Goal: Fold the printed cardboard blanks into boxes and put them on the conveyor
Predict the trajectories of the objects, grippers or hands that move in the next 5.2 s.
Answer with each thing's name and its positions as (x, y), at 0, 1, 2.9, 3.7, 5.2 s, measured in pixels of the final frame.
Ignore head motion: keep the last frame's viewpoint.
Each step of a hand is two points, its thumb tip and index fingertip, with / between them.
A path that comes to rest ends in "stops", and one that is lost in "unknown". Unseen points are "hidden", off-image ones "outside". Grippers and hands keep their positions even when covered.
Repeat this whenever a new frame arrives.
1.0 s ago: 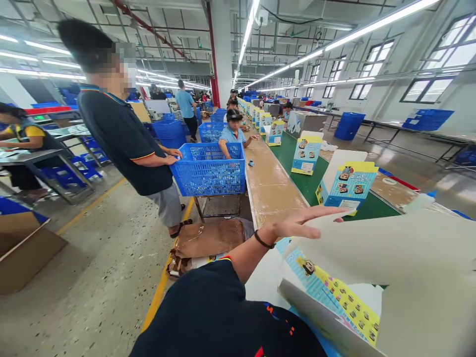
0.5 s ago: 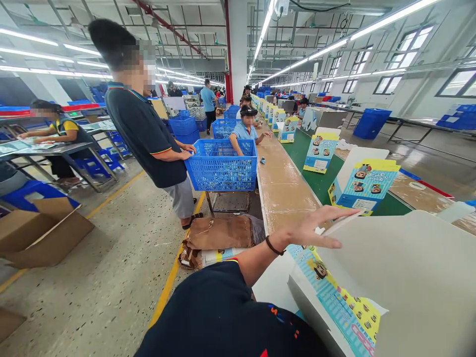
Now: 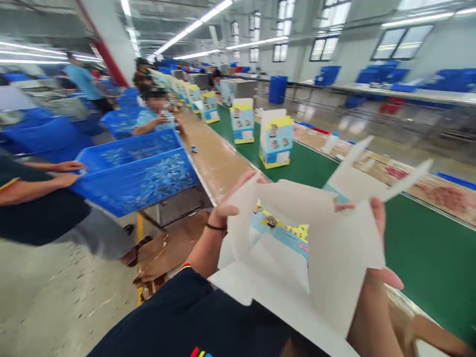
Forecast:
blue and yellow printed cardboard box: (297, 253) (338, 211) (300, 242) (300, 245) (337, 192)
left hand: (240, 212)/(261, 174) (280, 170)/(286, 139) (287, 229)/(286, 208) (281, 247)/(291, 216) (258, 191)/(260, 176)

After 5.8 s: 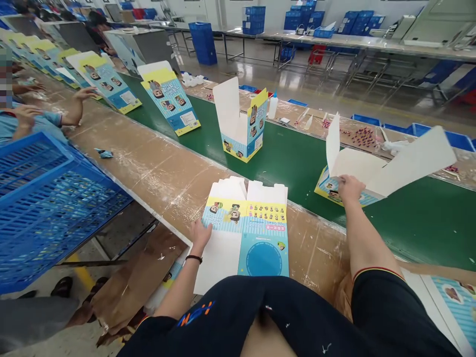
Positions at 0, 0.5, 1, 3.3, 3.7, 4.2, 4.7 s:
blue and yellow printed cardboard box: (356, 178) (302, 178) stops
blue and yellow printed cardboard box: (244, 233) (244, 232) (247, 229) (260, 199) (258, 231) (246, 234) (247, 236)
left hand: (209, 224)/(202, 218) (210, 222)/(205, 219) (214, 221)/(207, 216) (207, 212)/(219, 166) (233, 206)/(231, 175) (237, 221)/(226, 195) (233, 220)/(228, 198)
right hand: (340, 180)/(334, 179) (275, 215)/(280, 218) (276, 215)/(281, 215) (293, 216)/(318, 180) (255, 222)/(262, 230) (242, 245)/(244, 241) (262, 226)/(269, 195)

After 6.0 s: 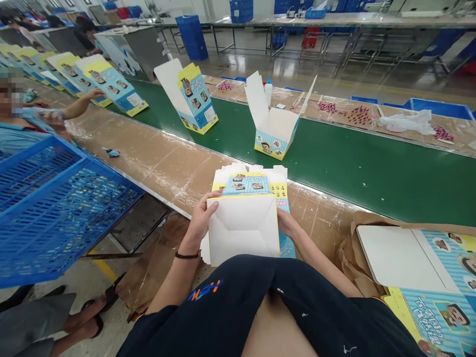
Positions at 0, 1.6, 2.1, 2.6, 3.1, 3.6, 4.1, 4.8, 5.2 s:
blue and yellow printed cardboard box: (244, 218) (362, 155) stops
blue and yellow printed cardboard box: (280, 190) (251, 213) (258, 189) (249, 186) (252, 201) (280, 189) (262, 198) (256, 206) (256, 207)
left hand: (219, 200)/(219, 195) (217, 197)/(213, 198) (200, 175)/(200, 171) unknown
right hand: (268, 201)/(268, 206) (276, 190)/(282, 194) (305, 166)/(307, 169) (277, 214)/(272, 204) (273, 219)/(266, 216) unknown

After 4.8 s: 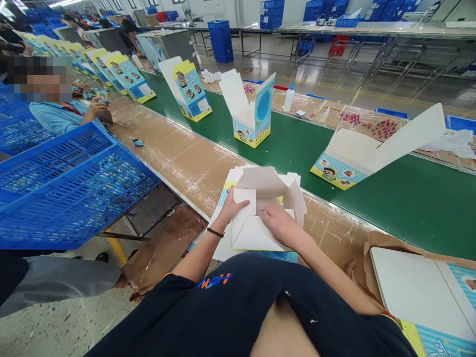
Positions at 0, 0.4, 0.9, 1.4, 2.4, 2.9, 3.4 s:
blue and yellow printed cardboard box: (264, 210) (264, 212) (263, 213) (264, 213) (253, 164) (470, 127) (413, 188)
blue and yellow printed cardboard box: (225, 233) (225, 233) (225, 233) (225, 233) (225, 233) (251, 216) (250, 219)
left hand: (251, 202)/(243, 190) (247, 198)/(243, 187) (253, 208)/(249, 189) (248, 195)/(239, 181) (180, 178)/(187, 159) (223, 206)/(218, 201) (219, 207)/(215, 204)
right hand: (264, 219)/(259, 222) (279, 202)/(284, 176) (267, 206)/(270, 184) (267, 205)/(273, 178) (315, 171)/(312, 160) (446, 148)/(466, 148) (411, 188)/(403, 186)

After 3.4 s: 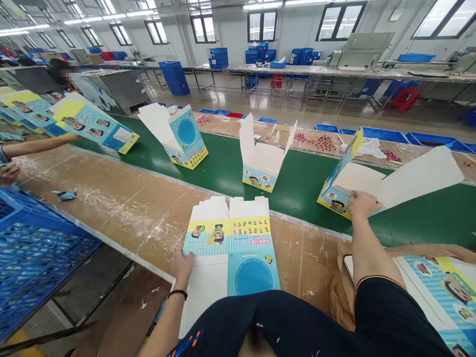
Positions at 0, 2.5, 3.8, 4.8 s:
blue and yellow printed cardboard box: (357, 188) (311, 198) stops
blue and yellow printed cardboard box: (229, 253) (238, 252) (235, 266) (232, 267)
left hand: (189, 252)/(184, 249) (192, 221)/(200, 205) (209, 254)/(208, 245) (209, 254)/(201, 233)
right hand: (356, 190)/(350, 189) (227, 242)/(227, 234) (246, 246)/(238, 240) (261, 231)/(254, 220)

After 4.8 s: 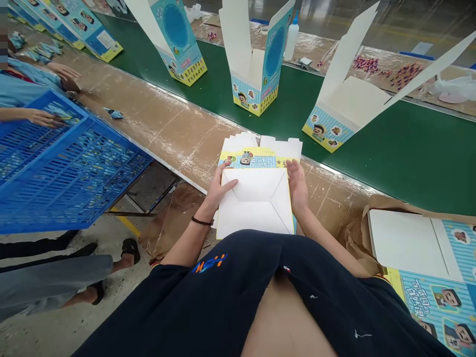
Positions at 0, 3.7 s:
blue and yellow printed cardboard box: (255, 196) (297, 82)
blue and yellow printed cardboard box: (237, 151) (270, 145)
left hand: (238, 180)/(230, 164) (152, 58)/(108, 52)

